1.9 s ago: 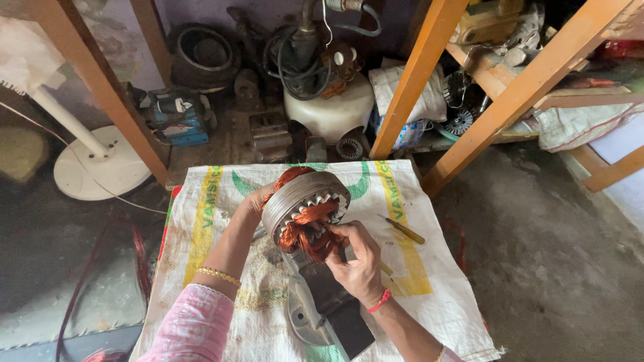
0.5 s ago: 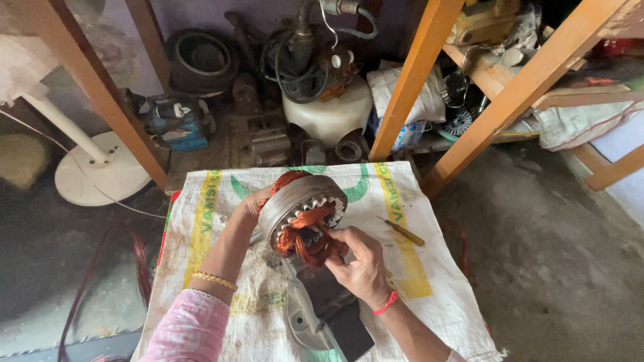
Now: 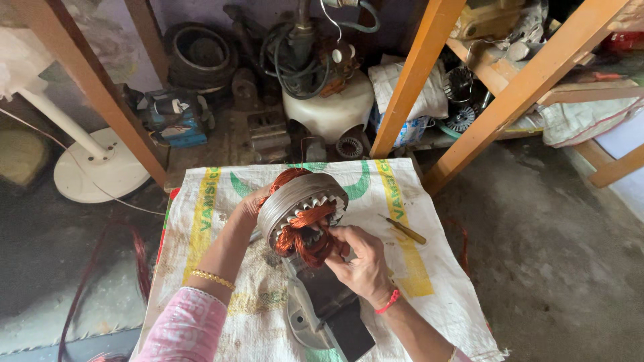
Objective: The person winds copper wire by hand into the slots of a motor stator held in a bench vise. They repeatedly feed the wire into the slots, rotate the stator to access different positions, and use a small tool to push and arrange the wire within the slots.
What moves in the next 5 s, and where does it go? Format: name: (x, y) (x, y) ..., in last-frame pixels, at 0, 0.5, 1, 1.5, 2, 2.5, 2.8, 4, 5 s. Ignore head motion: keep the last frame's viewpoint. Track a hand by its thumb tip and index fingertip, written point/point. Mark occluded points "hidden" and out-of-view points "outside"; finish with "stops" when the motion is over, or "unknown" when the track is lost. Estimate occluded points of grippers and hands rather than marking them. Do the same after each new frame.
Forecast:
left hand: (293, 193)/(308, 184) (298, 189)/(312, 181) (293, 188)/(308, 178) (295, 187)/(311, 181) (293, 197)/(308, 186) (295, 192)/(309, 186) (296, 186)/(311, 186) (276, 183)/(297, 177) (279, 206)/(296, 176)
right hand: (328, 249)/(331, 234) (327, 249)/(330, 234) (326, 244)/(335, 238) (327, 245)/(328, 230) (329, 247)/(333, 237) (328, 247)/(332, 238) (327, 245)/(329, 231) (274, 235)/(285, 186) (334, 245)/(328, 226)

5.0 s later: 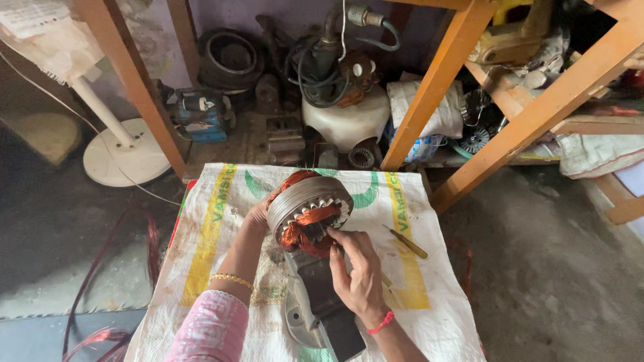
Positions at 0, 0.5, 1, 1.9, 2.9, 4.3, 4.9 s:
left hand: (287, 209)/(307, 182) (291, 215)/(307, 187) (287, 231)/(303, 182) (279, 204)/(311, 179) (283, 211)/(312, 183) (292, 205)/(319, 186) (360, 238)/(343, 184)

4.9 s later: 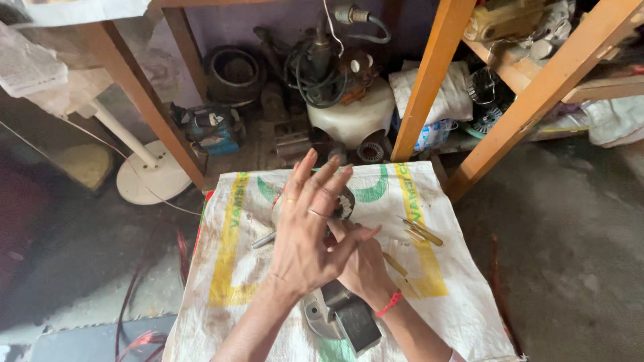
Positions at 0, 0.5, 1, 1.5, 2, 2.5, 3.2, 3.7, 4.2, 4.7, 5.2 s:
motor stator with copper windings: (320, 205) (311, 207) (309, 206) (311, 206) (310, 205) (311, 210) (315, 208) (318, 209) (314, 194) stops
left hand: (350, 227)/(324, 176) (320, 239)/(276, 189) (245, 210)/(272, 189) (304, 185)/(310, 188) (310, 187)/(318, 183) (308, 188)/(310, 171) (326, 192)/(332, 186) (318, 183)/(322, 185) (303, 194)/(278, 156) (323, 211)/(301, 171) (319, 208)/(299, 169)
right hand: (330, 247)/(331, 230) (330, 245)/(330, 223) (329, 244)/(329, 217) (327, 247)/(330, 219) (328, 246)/(328, 218) (334, 253)/(335, 230) (331, 252)/(337, 227) (330, 250)/(334, 232) (322, 229)/(331, 182) (318, 229)/(324, 179) (318, 225)/(321, 179)

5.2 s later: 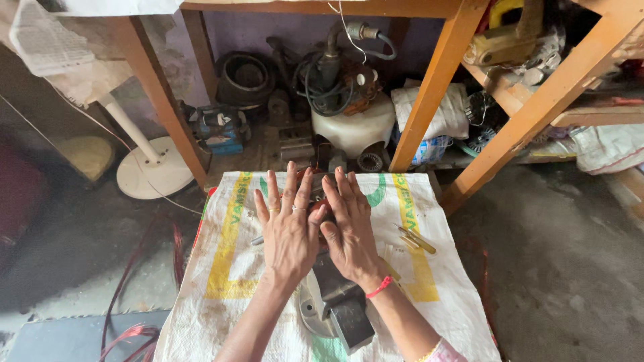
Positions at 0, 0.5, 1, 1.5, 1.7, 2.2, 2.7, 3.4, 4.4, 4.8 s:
motor stator with copper windings: (317, 195) (315, 206) (317, 209) (317, 212) (320, 209) (315, 212) (317, 212) (317, 223) (309, 225) (311, 225)
grey metal bench vise: (329, 295) (329, 295) (329, 295) (329, 295) (329, 295) (330, 292) (330, 292) (331, 294) (358, 272) (355, 282)
left hand: (324, 205)/(308, 168) (288, 189)/(292, 185) (296, 204)/(298, 195) (300, 210)/(309, 196) (298, 205)/(302, 196) (285, 199)/(301, 202) (296, 204)/(307, 207) (294, 220)/(301, 221) (281, 226)/(288, 218) (284, 225)/(291, 204)
right hand: (323, 220)/(328, 178) (353, 242)/(343, 219) (338, 247)/(335, 218) (350, 252)/(352, 219) (339, 276)/(372, 243) (365, 311)/(362, 301) (360, 305)/(364, 312) (346, 331)/(364, 322) (384, 282)/(394, 267) (360, 248)/(332, 232)

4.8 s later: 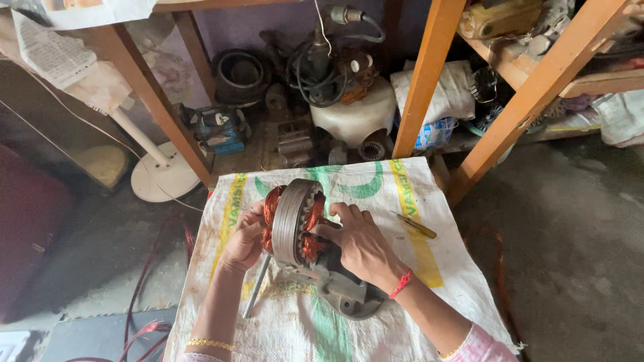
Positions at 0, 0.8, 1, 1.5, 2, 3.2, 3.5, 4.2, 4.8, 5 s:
left hand: (269, 224)/(275, 202) (284, 222)/(275, 205) (282, 221)/(279, 204) (285, 226)/(281, 205) (289, 225)/(291, 213) (291, 224)/(292, 213) (290, 228)/(286, 211) (296, 232)/(296, 216) (295, 226)/(298, 199) (298, 228)/(298, 202)
right hand: (345, 242)/(315, 228) (333, 249)/(320, 235) (335, 245)/(315, 224) (326, 225)/(325, 218) (327, 228)/(330, 218) (324, 228)/(330, 223) (323, 227)/(325, 221) (326, 226)/(327, 221) (323, 231)/(323, 226) (323, 225)/(326, 219)

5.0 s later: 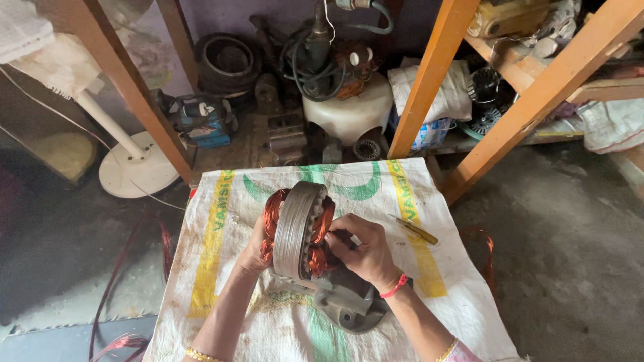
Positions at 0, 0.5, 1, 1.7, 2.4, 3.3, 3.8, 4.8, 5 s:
small flat wooden stick tool: (393, 267) (393, 267) (393, 267) (393, 267) (393, 267) (391, 254) hidden hidden hidden
left hand: (298, 237)/(298, 207) (292, 227)/(295, 204) (291, 237)/(291, 218) (288, 229)/(293, 212) (290, 252)/(286, 199) (289, 237)/(290, 228) (283, 236)/(287, 219) (281, 244)/(289, 213) (288, 237)/(287, 221)
right hand: (328, 236)/(332, 229) (326, 239)/(331, 236) (328, 235)/(335, 235) (330, 239)/(324, 229) (388, 212)/(380, 214) (391, 260)/(399, 256) (346, 235)/(343, 222) (335, 236)/(326, 220) (346, 248)/(336, 234)

